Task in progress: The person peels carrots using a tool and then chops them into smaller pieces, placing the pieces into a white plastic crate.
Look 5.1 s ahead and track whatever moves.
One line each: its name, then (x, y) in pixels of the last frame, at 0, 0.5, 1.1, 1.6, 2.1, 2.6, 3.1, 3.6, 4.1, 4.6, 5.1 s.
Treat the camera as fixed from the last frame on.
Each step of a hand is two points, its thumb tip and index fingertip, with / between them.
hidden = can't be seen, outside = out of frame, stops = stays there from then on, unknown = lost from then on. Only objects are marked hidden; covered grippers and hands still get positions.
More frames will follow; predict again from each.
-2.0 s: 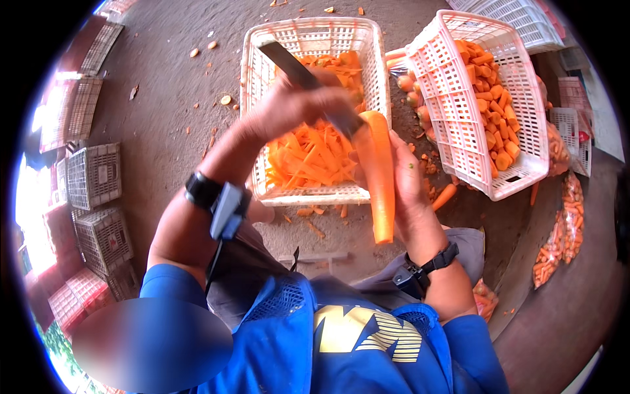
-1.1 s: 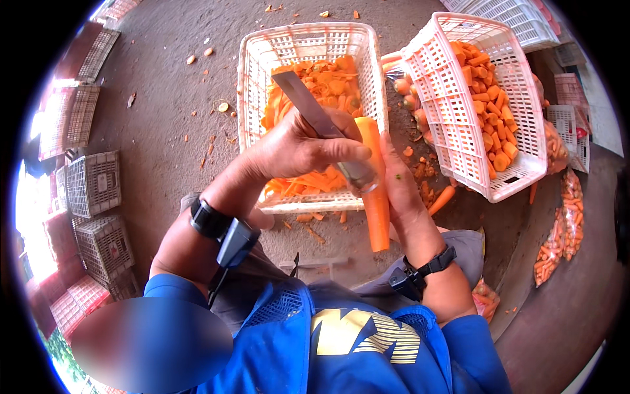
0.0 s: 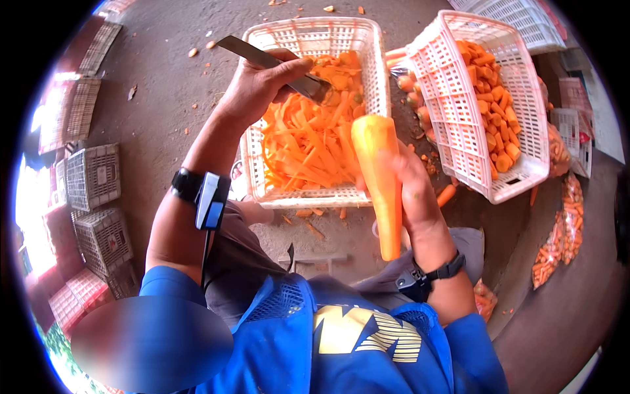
metal knife with peeler end: (275, 68) (364, 164) (290, 61) (357, 140) (319, 84) (322, 82) (294, 61) (306, 74) (323, 88) (319, 91) (284, 61)
large carrot: (381, 185) (379, 177) (379, 176) (380, 189) (372, 186) (373, 183) (380, 178) (371, 187) (387, 174) (378, 190) (388, 183)
left hand: (309, 64)/(309, 72) (386, 204)/(388, 196) (321, 58)/(318, 66) (386, 170)/(383, 165) (342, 88)/(332, 97) (337, 83)/(331, 90) (328, 59)/(328, 68) (335, 87)/(332, 87) (363, 98)/(358, 103) (351, 102)/(343, 111) (314, 60)/(313, 69)
right hand: (384, 155)/(367, 141) (395, 123)/(354, 124) (400, 120)/(361, 120) (391, 126)/(351, 132) (380, 131)/(351, 143) (383, 134)/(351, 145) (396, 131)/(359, 136) (388, 132)/(349, 142) (403, 120)/(370, 116) (382, 128)/(354, 133) (406, 127)/(365, 140)

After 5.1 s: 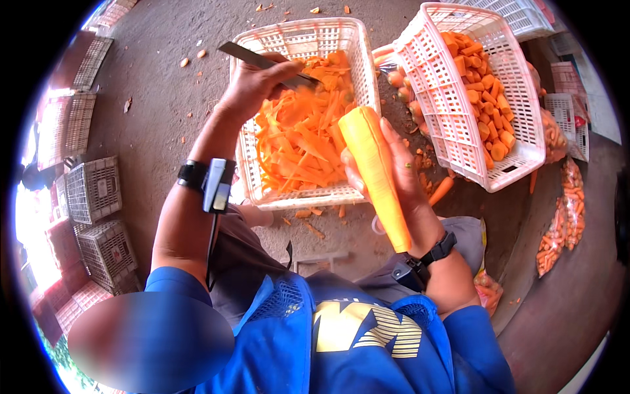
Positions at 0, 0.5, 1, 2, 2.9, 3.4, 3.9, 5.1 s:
metal knife with peeler end: (269, 65) (311, 97) (319, 103) (297, 83) (266, 116) (258, 92) (238, 60) (314, 137)
large carrot: (377, 177) (369, 183) (371, 178) (369, 187) (380, 120) (347, 157) (337, 143) (359, 149)
left hand: (298, 62)/(298, 71) (354, 108)/(348, 108) (366, 119)/(361, 131) (337, 93)/(339, 100) (293, 114)/(313, 103) (307, 93)/(313, 98) (280, 58)/(279, 61) (369, 155)/(367, 143)
right hand: (391, 120)/(351, 136) (377, 122)/(345, 128) (384, 116)/(351, 120) (375, 127)/(346, 141) (447, 140)/(426, 106) (368, 184)/(344, 147) (364, 188)/(347, 148) (392, 139)/(353, 134)

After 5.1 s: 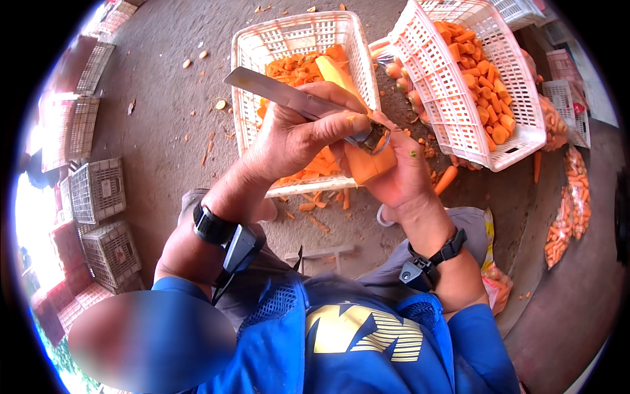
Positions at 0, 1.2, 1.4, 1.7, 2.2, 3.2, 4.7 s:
metal knife with peeler end: (307, 105) (302, 87) (302, 100) (260, 65) (262, 62) (312, 113) (258, 85)
large carrot: (354, 123) (356, 140) (355, 142) (352, 143) (357, 140) (356, 133) (368, 100)
left hand: (362, 118)/(360, 111) (352, 94)/(352, 93) (356, 108)/(354, 106) (302, 58)/(306, 62) (309, 56)/(314, 57) (367, 126)/(364, 126) (296, 70)/(300, 71)
right hand: (387, 111)/(348, 109) (384, 129)/(345, 129) (387, 127)/(346, 127) (385, 136)/(341, 141) (391, 136)/(348, 139) (389, 127)/(348, 125) (430, 106)/(405, 90)

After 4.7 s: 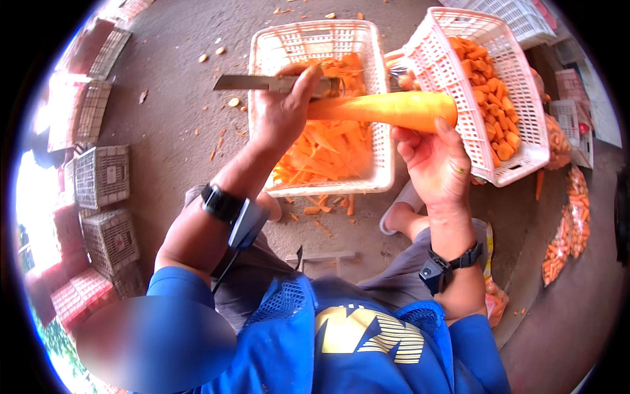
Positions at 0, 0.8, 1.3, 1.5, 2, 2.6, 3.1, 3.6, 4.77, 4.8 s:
metal knife with peeler end: (278, 85) (302, 84) (317, 97) (287, 65) (314, 91) (339, 114) (345, 140) (278, 62) (288, 68) (299, 74)
large carrot: (382, 108) (386, 169) (391, 178) (377, 180) (382, 181) (387, 185) (382, 176) (382, 176) (387, 166) (393, 160)
left hand: (316, 73)/(319, 75) (344, 77)/(350, 80) (372, 107)/(371, 102) (329, 66)/(328, 65) (367, 99)/(365, 97) (392, 133)/(391, 128) (399, 173)/(398, 166) (319, 63)/(318, 62) (326, 82)/(328, 74) (334, 97)/(337, 86)
right hand: (440, 118)/(418, 102) (399, 117)/(358, 120) (400, 121)/(361, 132) (391, 132)/(348, 145) (395, 126)/(352, 138) (394, 121)/(358, 126) (403, 120)/(365, 122) (394, 127)/(354, 132) (410, 118)/(380, 114) (414, 117)/(391, 106)

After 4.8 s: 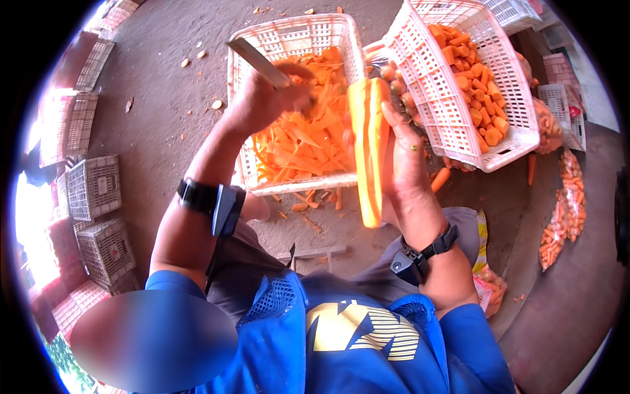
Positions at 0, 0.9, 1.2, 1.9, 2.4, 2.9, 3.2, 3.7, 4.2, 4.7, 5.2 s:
metal knife with peeler end: (271, 72) (262, 79) (255, 72) (282, 103) (263, 96) (210, 59) (273, 88) (219, 65) (234, 65) (310, 76) (389, 103)
large carrot: (370, 151) (350, 126) (347, 119) (340, 130) (339, 142) (339, 133) (342, 140) (334, 137) (350, 128) (353, 121) (446, 94)
left hand: (306, 92)/(310, 80) (285, 75)/(295, 72) (273, 59)/(289, 57) (338, 112)/(341, 105) (318, 92)/(322, 87) (246, 42)/(247, 40) (320, 85)/(326, 81) (260, 47)/(264, 48) (260, 52)/(269, 67) (329, 129)/(322, 137) (378, 131)/(377, 130)
right hand: (388, 104)/(365, 96) (398, 138)/(370, 123) (370, 142)/(344, 120) (373, 151)/(333, 126) (369, 161)/(326, 141) (370, 170)/(332, 150) (372, 162)/(332, 145) (371, 178)/(330, 157) (382, 170)/(344, 145) (366, 156)/(346, 141) (440, 133)/(430, 109)

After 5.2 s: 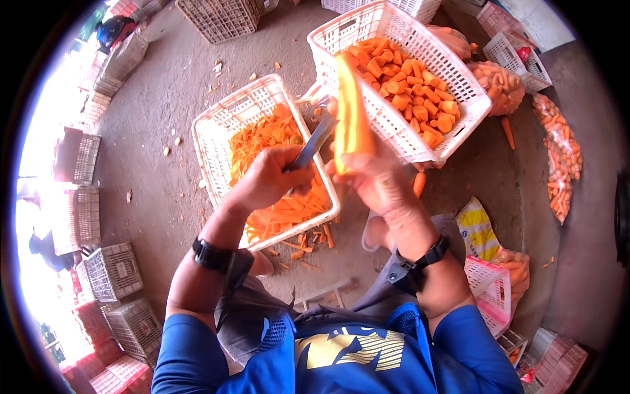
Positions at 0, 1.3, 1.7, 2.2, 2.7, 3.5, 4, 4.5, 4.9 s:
metal knife with peeler end: (313, 145) (420, 119) (421, 114) (347, 103) (199, 218) (185, 251) (189, 253) hidden hidden
large carrot: (351, 115) (435, 118) (441, 115) (404, 136) (466, 120) hidden hidden hidden hidden
left hand: (311, 172)/(312, 171) (408, 124)/(402, 123) (402, 123)/(399, 121) (346, 125)/(344, 121) (206, 231)/(205, 226) (189, 250)/(189, 245) (189, 260)/(187, 252) (178, 254)/(181, 248) (175, 252)/(178, 245)
right hand: (350, 154)/(344, 135) (437, 132)/(428, 131) (437, 130)/(428, 135) (390, 143)/(388, 141) (390, 118)/(374, 117) (328, 252)/(325, 231) outside outside/(287, 386) (415, 268)/(416, 271)

